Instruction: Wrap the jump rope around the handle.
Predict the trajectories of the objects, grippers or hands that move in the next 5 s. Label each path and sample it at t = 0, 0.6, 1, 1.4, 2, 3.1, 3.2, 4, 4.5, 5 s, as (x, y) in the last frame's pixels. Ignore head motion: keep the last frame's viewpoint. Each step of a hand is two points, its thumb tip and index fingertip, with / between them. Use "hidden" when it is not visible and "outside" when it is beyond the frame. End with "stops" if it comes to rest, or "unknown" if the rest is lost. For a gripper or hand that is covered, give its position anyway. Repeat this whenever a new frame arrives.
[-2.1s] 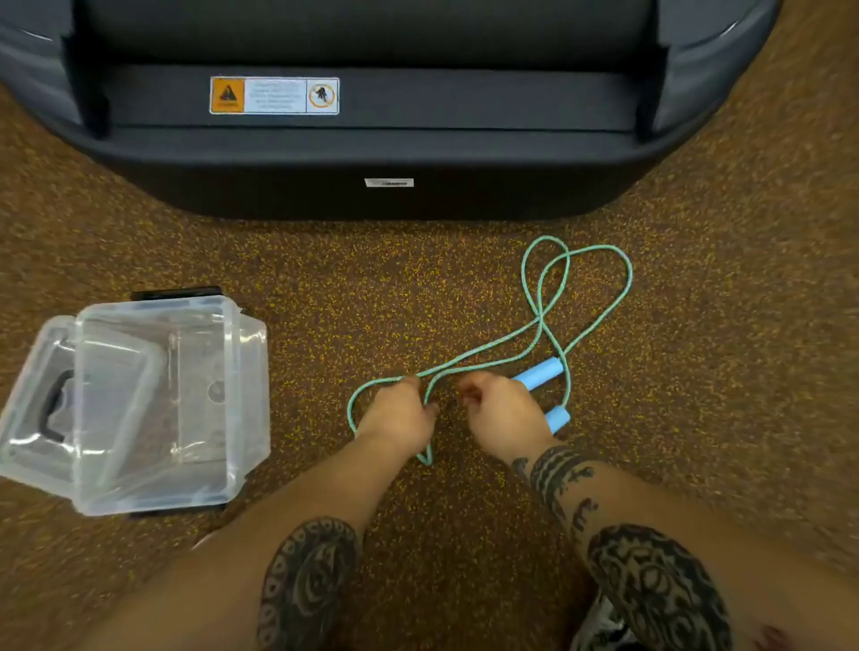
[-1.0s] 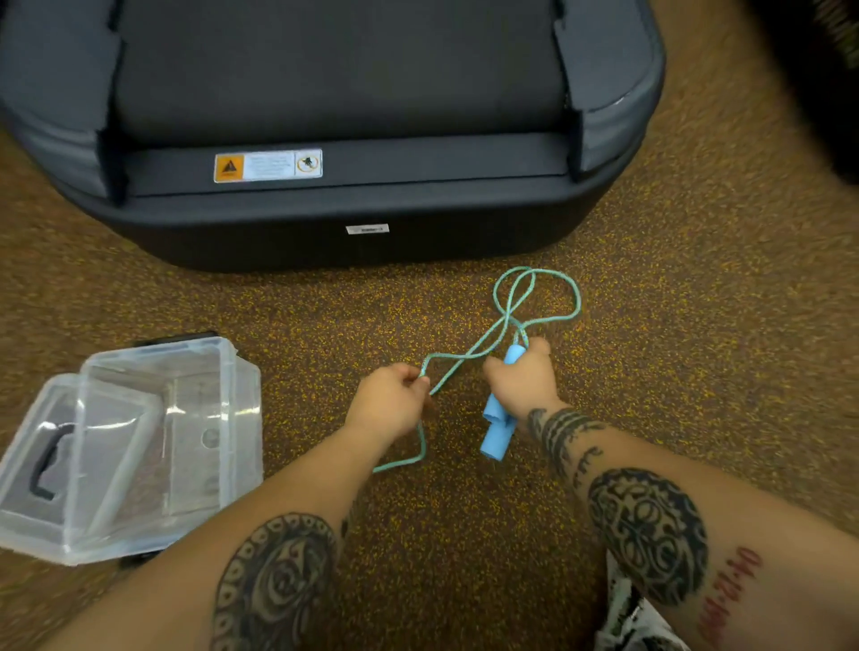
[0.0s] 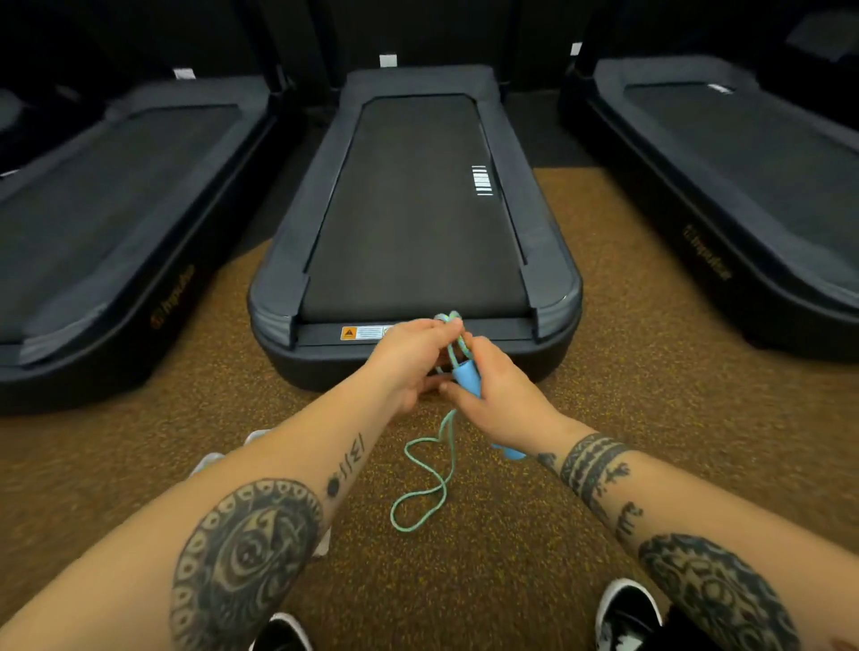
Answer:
green jump rope with blue handles: (459, 389) (435, 399) (438, 388) (436, 401) (438, 381) (428, 379) (429, 379) (410, 363) stops
left hand: (460, 325)/(466, 336) (442, 339)/(446, 349) (443, 384)/(443, 380) (438, 318)/(454, 321) (426, 281)/(446, 283) (438, 299)/(449, 316) (441, 300)/(451, 316) (406, 284)/(422, 275) (423, 321)/(442, 306) (433, 312)/(443, 323)
right hand: (441, 384)/(449, 353) (445, 352)/(442, 363) (447, 320)/(450, 336) (434, 339)/(436, 342) (435, 338)/(433, 345) (467, 265)/(463, 280) (465, 260)/(466, 277) (421, 336)/(433, 354) (424, 319)/(430, 342) (432, 297)/(447, 324)

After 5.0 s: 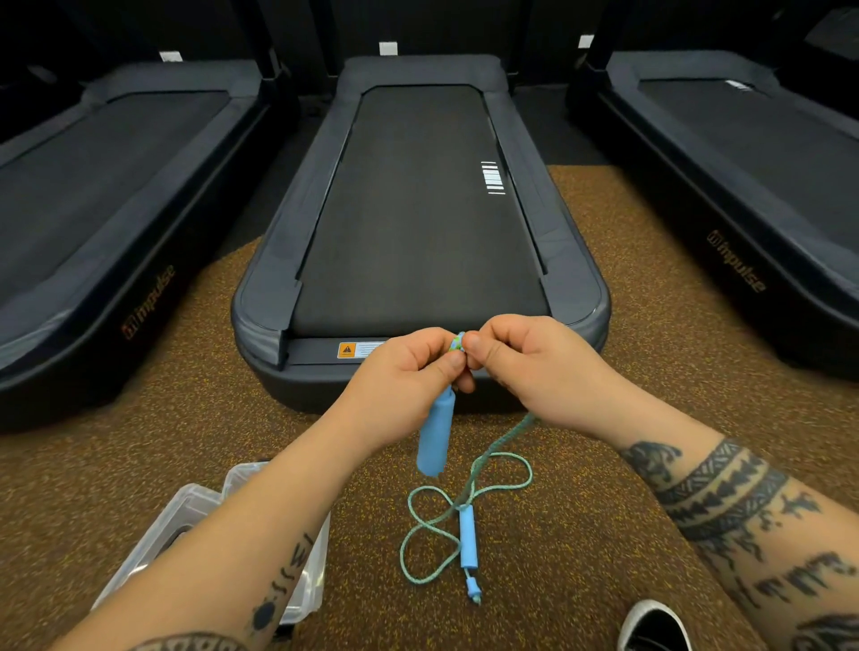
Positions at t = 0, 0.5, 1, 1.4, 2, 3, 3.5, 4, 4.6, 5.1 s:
green jump rope with blue handles: (440, 430) (451, 425) (434, 413) (428, 424) (437, 420) (425, 407) (434, 422) (431, 396) (438, 340) (455, 353)
left hand: (464, 355)/(477, 369) (459, 336)/(474, 337) (455, 353)/(478, 341) (452, 361)/(465, 376) (463, 350)/(473, 365) (448, 336)/(461, 328) (471, 355)/(483, 369) (423, 309)/(447, 305) (444, 349)/(462, 322) (477, 374)/(490, 349)
right hand: (465, 337)/(482, 371) (490, 318)/(485, 340) (455, 367)/(473, 402) (455, 344)/(456, 382) (482, 314)/(477, 341) (443, 383)/(461, 407) (480, 317)/(486, 342) (463, 358)/(465, 386) (451, 359)/(456, 396) (473, 330)/(482, 361)

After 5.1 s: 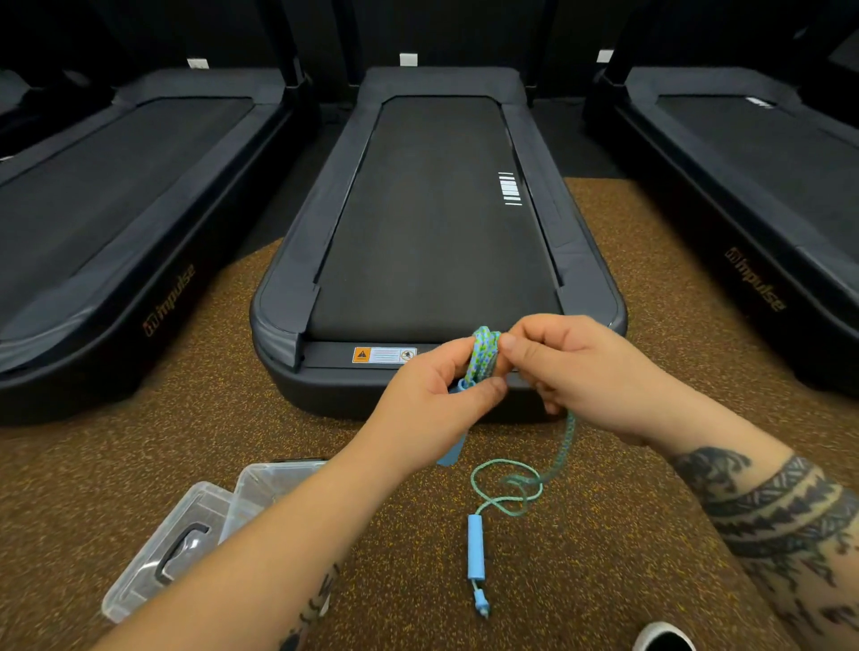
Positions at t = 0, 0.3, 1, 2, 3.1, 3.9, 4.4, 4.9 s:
green jump rope with blue handles: (479, 362) (488, 365) (463, 385) (450, 381) (492, 359) (454, 342) (469, 345) (490, 357)
left hand: (501, 384)/(514, 359) (506, 376)/(520, 368) (474, 343)/(488, 332) (464, 347)/(468, 317) (494, 362)/(513, 372) (474, 349)/(479, 313) (474, 358)/(469, 379) (493, 356)/(505, 382)
right hand: (498, 340)/(507, 372) (512, 324)/(521, 343) (494, 346)/(488, 376) (462, 396)/(451, 427) (526, 322)/(517, 347) (471, 382)/(486, 408) (487, 356)/(488, 390) (514, 324)/(518, 348)

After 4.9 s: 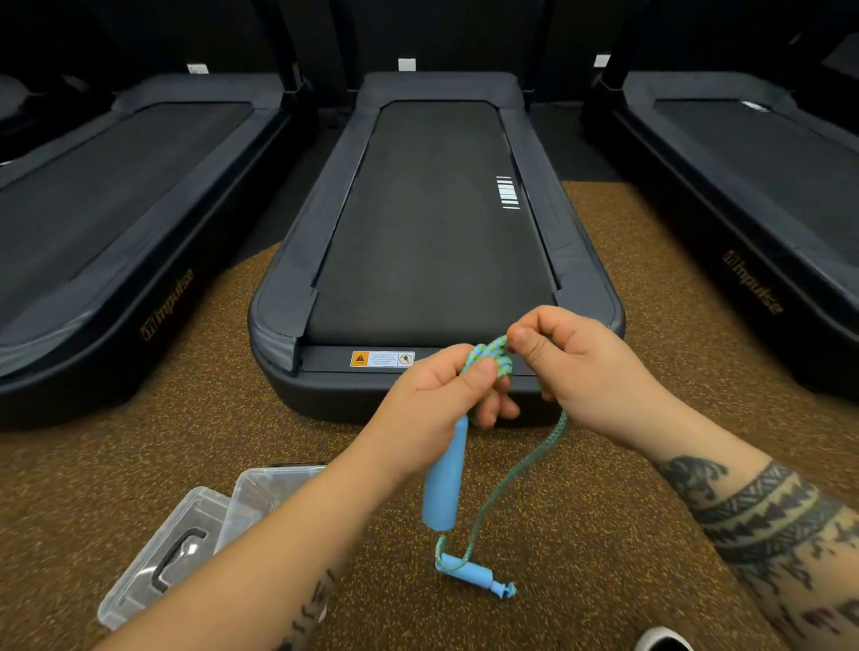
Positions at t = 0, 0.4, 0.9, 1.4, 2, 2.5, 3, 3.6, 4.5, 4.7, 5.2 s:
green jump rope with blue handles: (486, 362) (459, 372) (444, 342) (475, 360) (486, 372) (448, 357) (442, 335) (462, 355) (454, 357) (437, 353) (451, 346)
left hand: (488, 362)/(500, 387) (467, 334)/(489, 327) (472, 342)/(472, 333) (482, 388)/(499, 377) (492, 359)/(496, 381) (451, 316)/(468, 313) (462, 341)/(470, 322) (463, 383)/(473, 368) (462, 324)/(475, 318) (454, 326)/(468, 310) (469, 357)/(479, 340)
right hand: (509, 329)/(514, 353) (475, 365)/(464, 389) (461, 387)/(470, 420) (493, 343)/(499, 382) (498, 321)/(498, 348) (468, 366)/(461, 389) (465, 381)/(458, 409) (476, 365)/(477, 393) (487, 350)/(475, 374) (469, 386)/(462, 404) (460, 400)/(488, 429)

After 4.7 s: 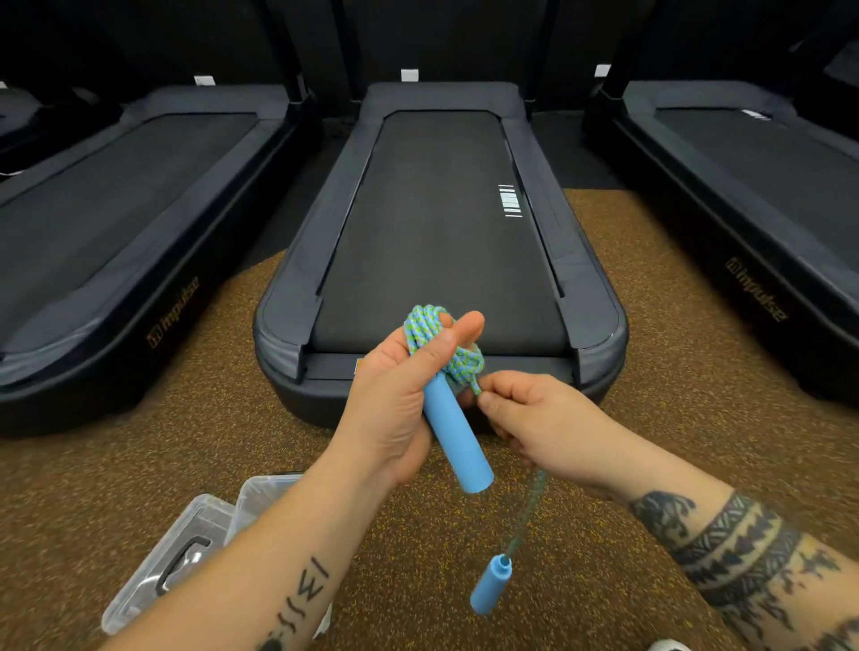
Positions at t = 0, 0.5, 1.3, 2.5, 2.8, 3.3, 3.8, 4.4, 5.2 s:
green jump rope with blue handles: (443, 362) (456, 355) (491, 391) (486, 413) (482, 379) (492, 380) (492, 373) (447, 366) (423, 398)
left hand: (460, 336)/(474, 320) (475, 366)/(484, 349) (512, 391)/(513, 394) (501, 395)/(508, 374) (462, 341)/(483, 333) (475, 351)/(491, 342) (480, 337)/(488, 343) (448, 359)/(465, 339) (434, 428)/(436, 409)
right hand: (474, 395)/(467, 413) (466, 409)/(494, 438) (503, 353)/(510, 366) (492, 392)/(507, 402) (472, 383)/(474, 383) (499, 353)/(483, 368) (499, 333)/(474, 342) (449, 316)/(431, 330) (450, 353)/(451, 348)

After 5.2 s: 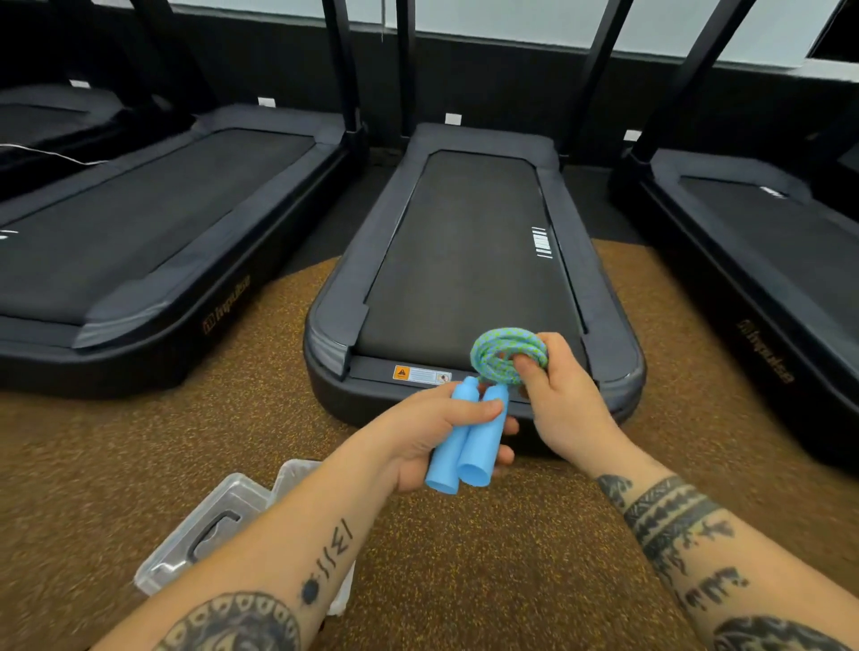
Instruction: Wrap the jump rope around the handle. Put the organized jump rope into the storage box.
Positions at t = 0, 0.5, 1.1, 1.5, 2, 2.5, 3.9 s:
green jump rope with blue handles: (491, 389) (490, 417) (437, 403) (400, 399) (343, 439) (317, 495) (322, 532)
left hand: (503, 411)/(500, 400) (474, 392)/(513, 406) (451, 378)/(445, 371) (392, 351)/(381, 373) (321, 412)/(347, 419) (305, 472)/(313, 488) (302, 541)/(295, 525)
right hand: (517, 356)/(517, 352) (536, 413)/(503, 380) (477, 367)/(452, 366) (411, 379)/(391, 381) (353, 413)/(340, 405) (324, 478)/(318, 473) (322, 526)/(314, 526)

